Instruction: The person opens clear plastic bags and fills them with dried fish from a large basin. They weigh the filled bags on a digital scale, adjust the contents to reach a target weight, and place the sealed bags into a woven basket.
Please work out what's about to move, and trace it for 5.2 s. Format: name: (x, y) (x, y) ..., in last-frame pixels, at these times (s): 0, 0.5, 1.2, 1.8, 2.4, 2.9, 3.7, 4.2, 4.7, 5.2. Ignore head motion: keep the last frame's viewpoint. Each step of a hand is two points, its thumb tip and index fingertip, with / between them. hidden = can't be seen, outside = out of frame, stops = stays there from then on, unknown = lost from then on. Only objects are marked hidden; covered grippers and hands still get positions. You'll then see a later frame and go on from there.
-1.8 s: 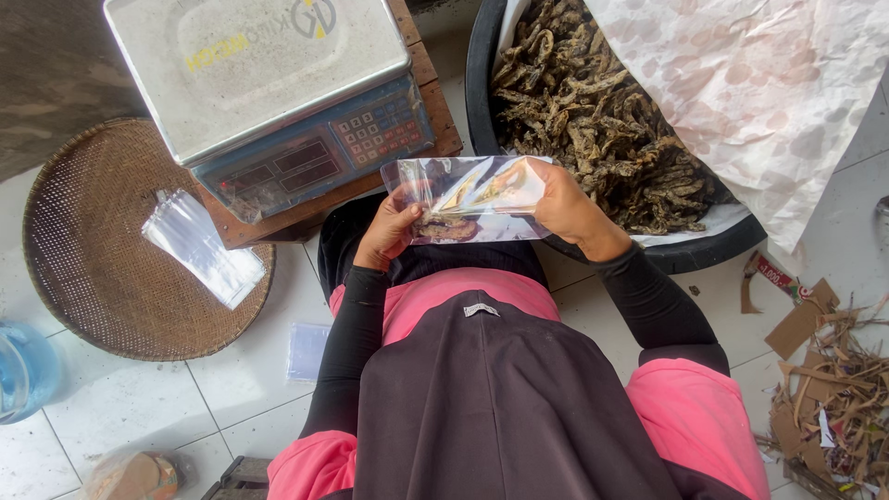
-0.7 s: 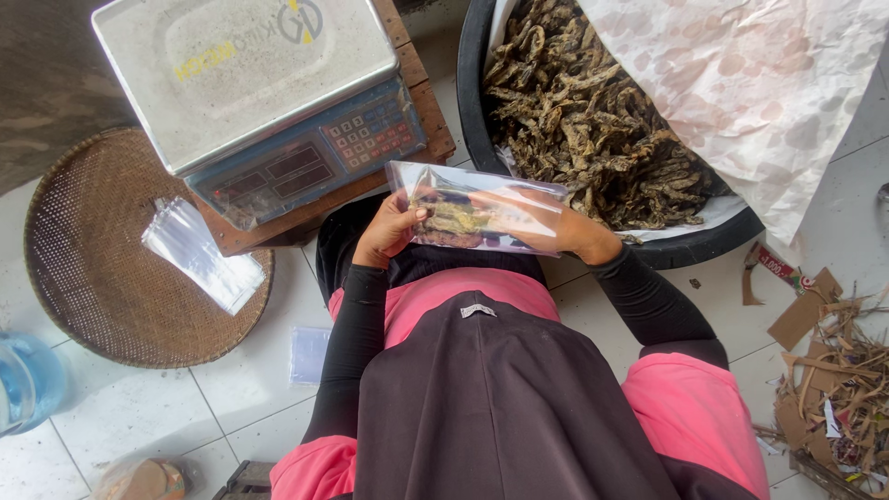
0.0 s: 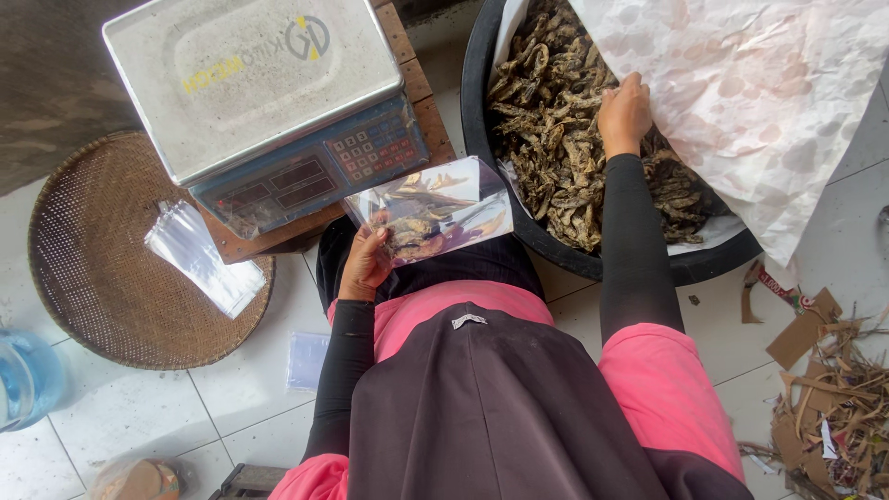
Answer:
clear plastic bag of dried fish: (431, 211) (469, 195) (483, 206) (479, 216) (445, 226) (446, 225) (478, 209) (471, 224) (430, 230) (438, 222)
dried fish piece: hidden (610, 174) (489, 187) hidden hidden hidden hidden hidden hidden hidden
dried fish piece: hidden hidden hidden hidden hidden (539, 98) (516, 192) hidden hidden hidden
left hand: (384, 231)/(386, 213) (417, 209)/(419, 194) (434, 211)/(440, 196) (416, 206)/(431, 196) (378, 224)/(398, 214) (380, 225)/(398, 214) (408, 199)/(424, 195) (407, 205)/(429, 204) (358, 227)/(382, 218) (363, 217)/(390, 208)
right hand: (608, 90)/(626, 86) (657, 173)/(671, 170) (539, 192)/(539, 187) (499, 230)/(484, 209) (524, 87)/(518, 66) (533, 97)/(545, 87) (545, 206)/(544, 196) (487, 234)/(470, 202) (525, 116)/(519, 104) (518, 128)/(510, 124)

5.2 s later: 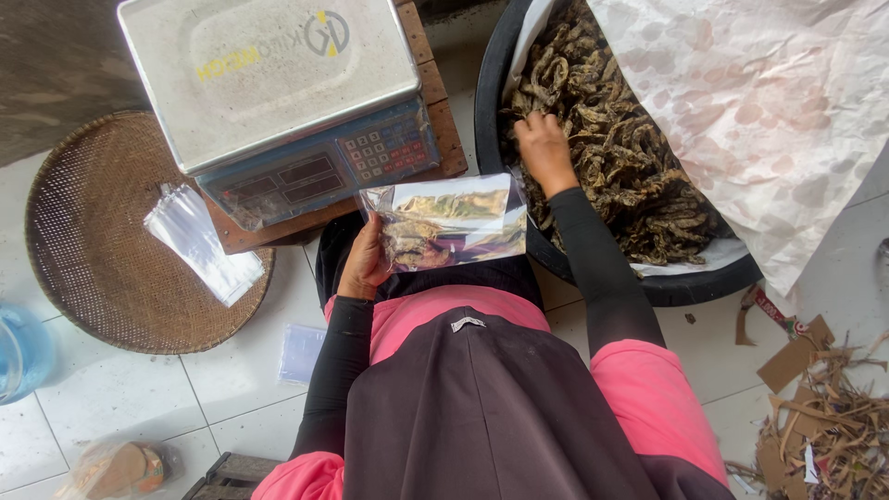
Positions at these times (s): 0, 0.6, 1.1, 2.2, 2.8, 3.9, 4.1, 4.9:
clear plastic bag of dried fish: (446, 222) (490, 183) (518, 190) (469, 113) (502, 95) (520, 139) (518, 130) (520, 115)
dried fish piece: hidden (616, 138) (558, 181) hidden hidden hidden hidden hidden
left hand: (371, 212)/(398, 205) (414, 175)/(442, 170) (444, 172)/(466, 172) (381, 125)/(424, 114) (408, 97)/(445, 93) (450, 128)/(481, 128) (443, 129)/(479, 127) (446, 124)/(472, 115)
right hand: (530, 134)/(522, 129) (648, 146)/(656, 136) (600, 179)/(607, 170) (530, 130)/(535, 117) (552, 99)/(550, 100) (562, 129)/(546, 93) (558, 115)/(556, 96) (681, 34)/(670, 29)

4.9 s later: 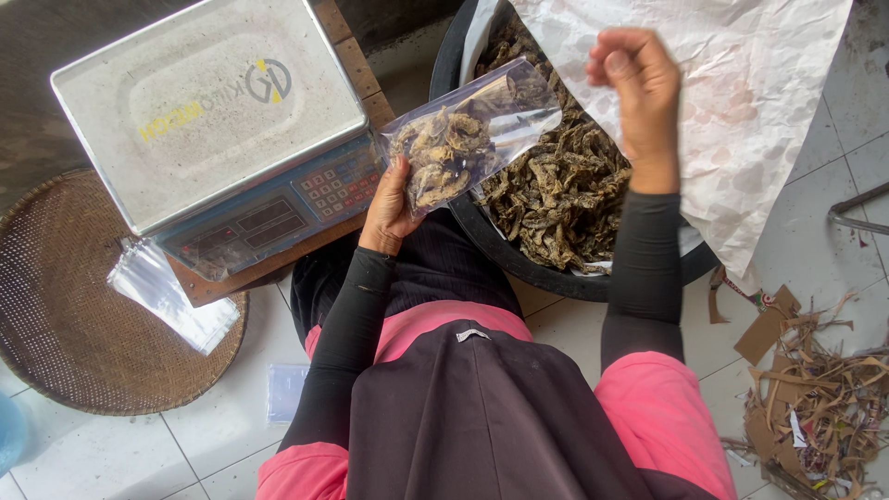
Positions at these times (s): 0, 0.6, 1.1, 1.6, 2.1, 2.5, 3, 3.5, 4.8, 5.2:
clear plastic bag of dried fish: (469, 136) (470, 139) (486, 158) (492, 184) (496, 198) (485, 197) (483, 204) (479, 180) (468, 158) (476, 177)
dried fish piece: hidden hidden (613, 144) (529, 172) hidden hidden hidden hidden hidden hidden
dried fish piece: hidden hidden hidden hidden hidden hidden hidden hidden (618, 120) (525, 187)
left hand: (399, 154)/(424, 142) (398, 156)/(424, 144) (422, 166)/(439, 150) (439, 185)/(446, 165) (430, 182)/(455, 182) (426, 187)/(447, 186) (427, 190)/(450, 187) (409, 188)/(443, 180) (396, 177)/(417, 162) (405, 184)/(428, 171)
right hand: (604, 50)/(592, 46) (518, 157)/(518, 153) (639, 155)/(654, 149) (549, 179)/(551, 167) (550, 210)/(541, 183) (529, 197)/(527, 169) (512, 204)/(495, 176) (549, 153)/(529, 144) (638, 100)/(654, 101) (560, 163)/(552, 158)

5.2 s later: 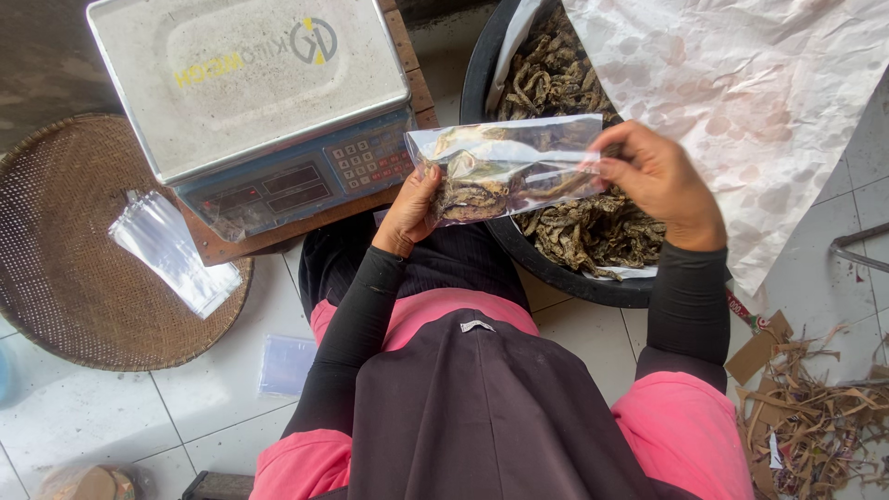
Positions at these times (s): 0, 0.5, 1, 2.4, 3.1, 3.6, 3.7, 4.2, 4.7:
clear plastic bag of dried fish: (507, 168) (510, 186) (507, 191) (456, 146) (461, 146) (460, 149) (460, 150) (474, 164) (474, 173)
dried fish piece: hidden hidden hidden hidden hidden (544, 121) (550, 114) (590, 127) (523, 177)
left hand: (433, 166)/(455, 157) (445, 175)/(460, 163) (440, 177)/(457, 168) (375, 161)/(412, 151) (379, 160)/(416, 149) (381, 163)/(415, 153) (381, 163)/(415, 154) (400, 171)/(419, 155) (401, 175)/(424, 161)
right hand: (598, 163)/(591, 157) (536, 201)/(527, 209) (529, 220)/(525, 216) (525, 133)/(533, 118) (579, 108)/(595, 87) (556, 130)/(562, 122) (575, 127)/(580, 115) (628, 136)/(636, 129) (547, 173)/(546, 161)

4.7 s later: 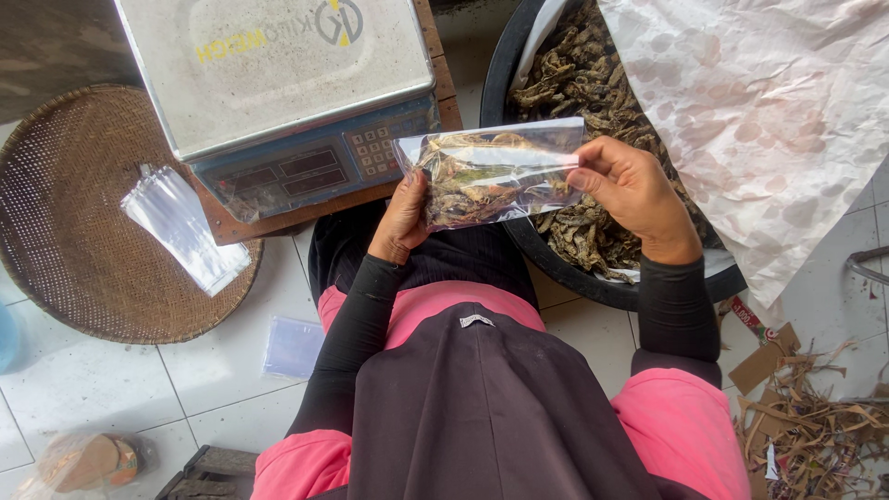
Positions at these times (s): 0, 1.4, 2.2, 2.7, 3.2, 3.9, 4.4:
clear plastic bag of dried fish: (493, 174) (480, 194) (460, 189) (449, 188) (484, 202) (474, 208) (444, 217)
dried fish piece: hidden hidden hidden hidden (561, 189) (476, 199) hidden
left hand: (417, 171)/(441, 157) (417, 186)/(436, 168) (385, 192)/(432, 176) (378, 196)/(420, 181) (419, 201)/(432, 175) (408, 201)/(445, 189) (370, 202)/(416, 189)
right hand: (570, 179)/(570, 165) (524, 224)/(538, 200) (601, 126)/(598, 116) (588, 147)/(586, 144) (585, 197)/(582, 187) (488, 209)/(484, 186) (430, 180)/(420, 167)

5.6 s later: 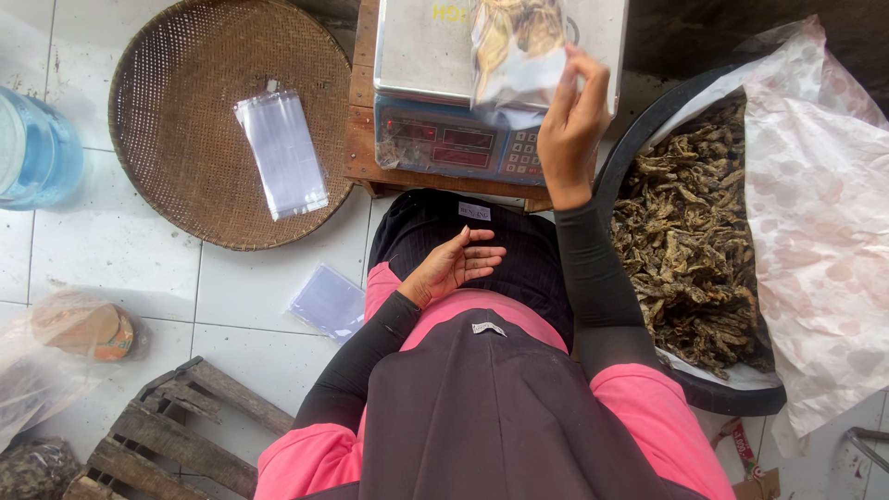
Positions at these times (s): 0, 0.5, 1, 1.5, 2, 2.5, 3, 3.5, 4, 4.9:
clear plastic bag of dried fish: (518, 49) (511, 72) (511, 72) (511, 72) (512, 44) (667, 186) (635, 255) (561, 248) (567, 216) (611, 237)
left hand: (464, 226)/(492, 235) (466, 245)/(484, 253) (473, 248)/(484, 251) (465, 238)/(480, 243) (469, 228)/(486, 232) (526, 177)/(585, 211) (549, 224)/(585, 227) (520, 224)/(565, 226) (525, 205)/(558, 199) (567, 221)/(575, 207)
right hand: (569, 71)/(564, 65) (532, 196)/(543, 190) (496, 244)/(496, 236) (538, 208)/(549, 197) (554, 83)/(552, 79) (762, 145)/(756, 137) (728, 235)/(728, 230) (755, 208)/(753, 193) (692, 218)/(699, 213) (689, 243)/(681, 222)

